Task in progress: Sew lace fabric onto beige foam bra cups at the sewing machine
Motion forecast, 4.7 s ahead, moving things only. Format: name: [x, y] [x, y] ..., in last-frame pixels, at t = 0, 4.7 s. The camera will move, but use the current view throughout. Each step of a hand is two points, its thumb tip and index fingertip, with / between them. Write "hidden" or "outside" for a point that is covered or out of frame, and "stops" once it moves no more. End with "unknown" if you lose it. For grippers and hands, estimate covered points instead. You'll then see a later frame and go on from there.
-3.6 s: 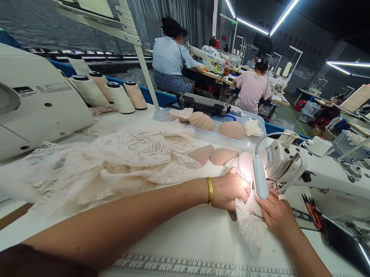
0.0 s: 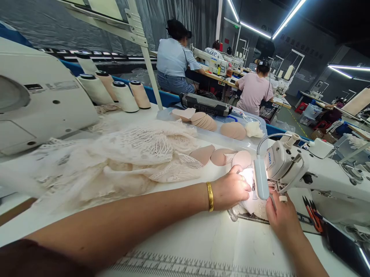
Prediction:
bunch of cream lace fabric: [147, 152] [153, 139]
left hand: [240, 194]/[247, 199] [147, 71]/[156, 87]
right hand: [270, 199]/[264, 191] [297, 220]/[291, 212]

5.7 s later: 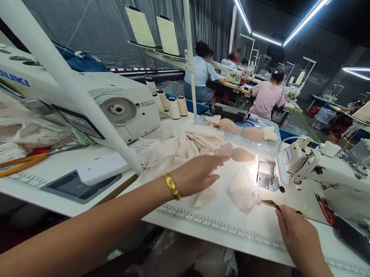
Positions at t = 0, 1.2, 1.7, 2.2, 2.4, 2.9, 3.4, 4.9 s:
sheer cream lace piece: [244, 189] [248, 208] [246, 202] [251, 211] [245, 219] [248, 183] [263, 190] [264, 183]
beige foam bra cup: [242, 155] [242, 155] [247, 155] [248, 203] [244, 220] [254, 174] [266, 183] [267, 176]
left hand: [219, 180]/[233, 165] [252, 192]/[236, 199] [245, 161]/[247, 160] [246, 192]/[243, 195] [264, 210]/[266, 188] [243, 178]/[247, 168] [259, 189]/[255, 191] [266, 184]/[264, 185]
right hand: [279, 212]/[281, 216] [265, 195]/[263, 204] [262, 184]/[262, 195] [271, 185]/[261, 193] [259, 201]/[256, 205] [266, 190]/[257, 186] [276, 195]/[267, 192] [276, 193]/[269, 189]

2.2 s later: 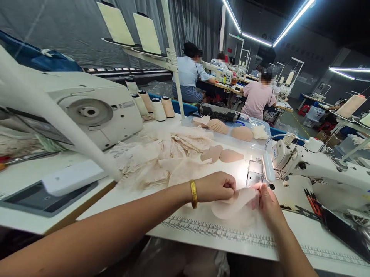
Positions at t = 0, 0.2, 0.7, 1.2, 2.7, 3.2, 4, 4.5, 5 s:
sheer cream lace piece: [240, 212] [232, 220] [236, 183] [253, 190] [254, 182] [254, 180] [236, 189] [241, 200] [246, 198]
beige foam bra cup: [233, 204] [226, 222] [239, 174] [254, 183] [255, 175] [255, 174] [241, 193] [242, 205] [247, 202]
left hand: [234, 193]/[231, 196] [251, 210]/[254, 187] [232, 179]/[236, 168] [249, 188]/[245, 192] [256, 183]/[254, 185] [255, 179]/[254, 181] [243, 197]/[247, 201] [246, 208]/[251, 194] [243, 183]/[244, 186]
right hand: [259, 184]/[250, 193] [247, 201]/[244, 205] [255, 189]/[246, 185] [266, 194]/[257, 191] [266, 192]/[259, 189] [266, 191]/[259, 185] [249, 209]/[253, 197] [262, 200]/[258, 185] [254, 202]/[261, 187]

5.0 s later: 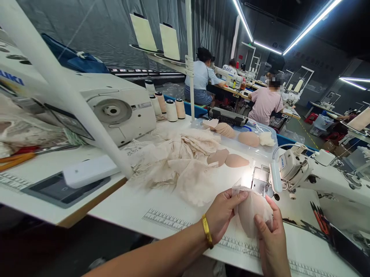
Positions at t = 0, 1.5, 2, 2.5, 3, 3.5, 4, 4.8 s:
sheer cream lace piece: [251, 208] [255, 226] [258, 226] [260, 220] [261, 218] [262, 209] [262, 206] [262, 199]
beige foam bra cup: [254, 214] [260, 207] [262, 207] [262, 202] [263, 198] [261, 193] stops
left hand: [250, 192]/[250, 194] [243, 206]/[251, 218] [246, 206]/[253, 217] [251, 204]/[250, 209] [247, 200]/[249, 203] [253, 196]/[254, 198] unknown
right hand: [259, 212]/[266, 197] [274, 204]/[263, 203] [277, 205]/[266, 202] [277, 206]/[270, 211] [276, 205]/[272, 214] [280, 202]/[272, 198] [283, 199]/[276, 194] [279, 202]/[273, 199]

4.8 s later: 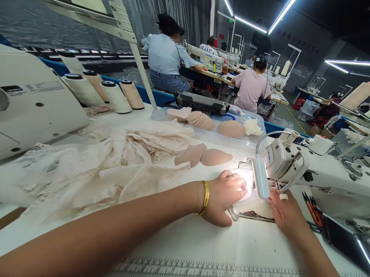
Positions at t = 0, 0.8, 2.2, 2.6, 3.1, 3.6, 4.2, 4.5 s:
sheer cream lace piece: [250, 202] [249, 203] [247, 192] [247, 192] [247, 191] [248, 189] [246, 182] [247, 179]
beige foam bra cup: [247, 192] [248, 195] [247, 184] [247, 184] [247, 182] [246, 181] [244, 174] [246, 170]
left hand: [229, 223]/[235, 204] [240, 208]/[241, 203] [234, 190]/[241, 197] [232, 192]/[243, 198] [236, 193]/[243, 196] [241, 201]/[240, 202] [246, 198]/[241, 201] [246, 189]/[245, 191]
right hand: [269, 202]/[263, 199] [272, 202]/[268, 209] [269, 196]/[264, 191] [269, 195]/[264, 190] [269, 196]/[265, 193] [262, 205]/[256, 203] [261, 202]/[254, 200] [261, 198]/[256, 193]

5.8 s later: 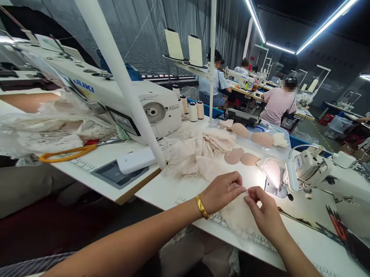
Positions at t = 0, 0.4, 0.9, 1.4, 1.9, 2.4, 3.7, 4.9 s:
sheer cream lace piece: [240, 212] [248, 207] [237, 212] [236, 212] [237, 213] [250, 216] [266, 200] [270, 198]
beige foam bra cup: [234, 156] [234, 156] [237, 153] [235, 154] [239, 198] [246, 200] [265, 194] [269, 195]
left hand: [244, 190]/[241, 189] [251, 193]/[239, 194] [236, 160]/[237, 161] [240, 154]/[238, 158] [242, 187]/[238, 189] [247, 188]/[242, 193] [263, 196]/[262, 200] [269, 200]/[264, 199]
right hand: [249, 196]/[247, 197] [262, 203]/[261, 209] [265, 193]/[266, 193] [253, 202]/[255, 199] [253, 203]/[255, 201] [272, 192]/[269, 193] [275, 201]/[266, 202] [284, 205]/[276, 205]

